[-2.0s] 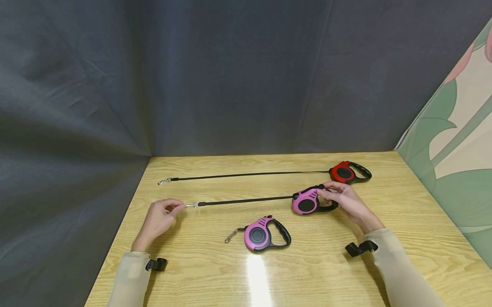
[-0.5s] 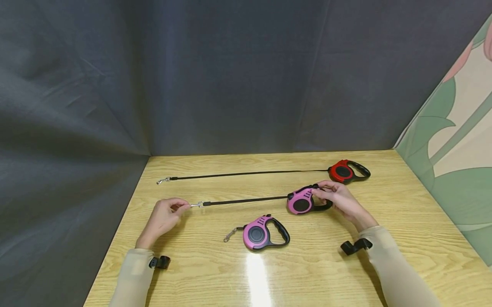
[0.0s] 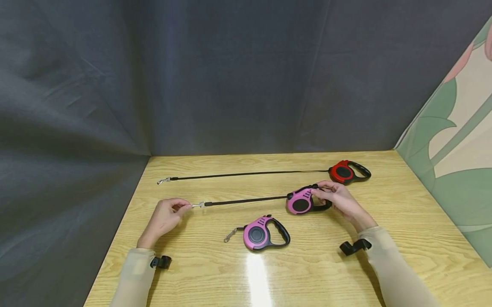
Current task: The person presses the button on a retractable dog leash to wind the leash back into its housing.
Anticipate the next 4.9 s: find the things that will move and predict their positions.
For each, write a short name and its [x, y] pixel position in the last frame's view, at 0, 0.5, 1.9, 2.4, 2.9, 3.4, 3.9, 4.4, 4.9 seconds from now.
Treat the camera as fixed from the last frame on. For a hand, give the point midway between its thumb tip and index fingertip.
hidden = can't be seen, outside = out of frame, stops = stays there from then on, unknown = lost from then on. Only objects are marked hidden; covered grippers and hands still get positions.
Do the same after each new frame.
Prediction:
pink retractable dog leash: [303, 202] [301, 203] [299, 202] [297, 203] [296, 202] [294, 203] [293, 203] stops
left hand: [196, 206] [198, 208] [202, 208] [204, 208] [205, 207] [208, 207] [208, 207] [211, 208] [213, 208]
right hand: [319, 190] [317, 191] [315, 190] [314, 190] [313, 191] [310, 191] [309, 192] stops

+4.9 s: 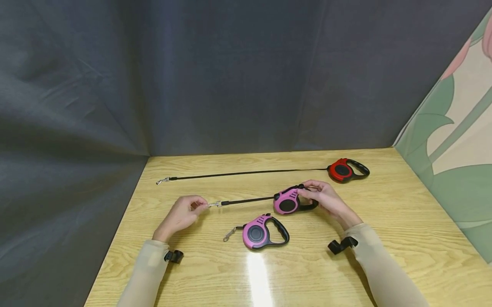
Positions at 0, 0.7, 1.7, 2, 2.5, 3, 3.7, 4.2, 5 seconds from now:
pink retractable dog leash: [289, 202] [287, 203] [279, 203] [277, 202] [276, 201] [272, 202] [268, 201] [268, 197] [257, 191]
left hand: [213, 207] [215, 206] [223, 205] [227, 204] [230, 202] [233, 202] [237, 202] [241, 200] [252, 189]
right hand: [305, 190] [303, 191] [295, 190] [291, 190] [291, 189] [288, 189] [284, 189] [285, 184] [273, 183]

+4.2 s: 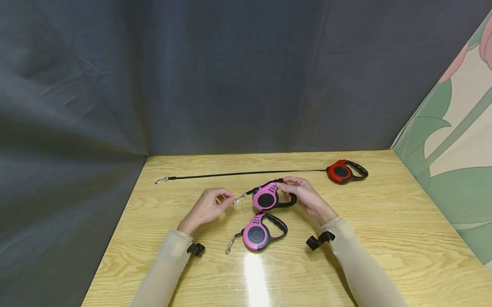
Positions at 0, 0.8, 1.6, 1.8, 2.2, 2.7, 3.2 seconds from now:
pink retractable dog leash: [268, 197] [256, 191] [254, 198] stops
left hand: [240, 200] [251, 189] [249, 192] [249, 192] [242, 189] [209, 186] unknown
right hand: [284, 185] [273, 184] [271, 198] [271, 198] [282, 185] [322, 172] unknown

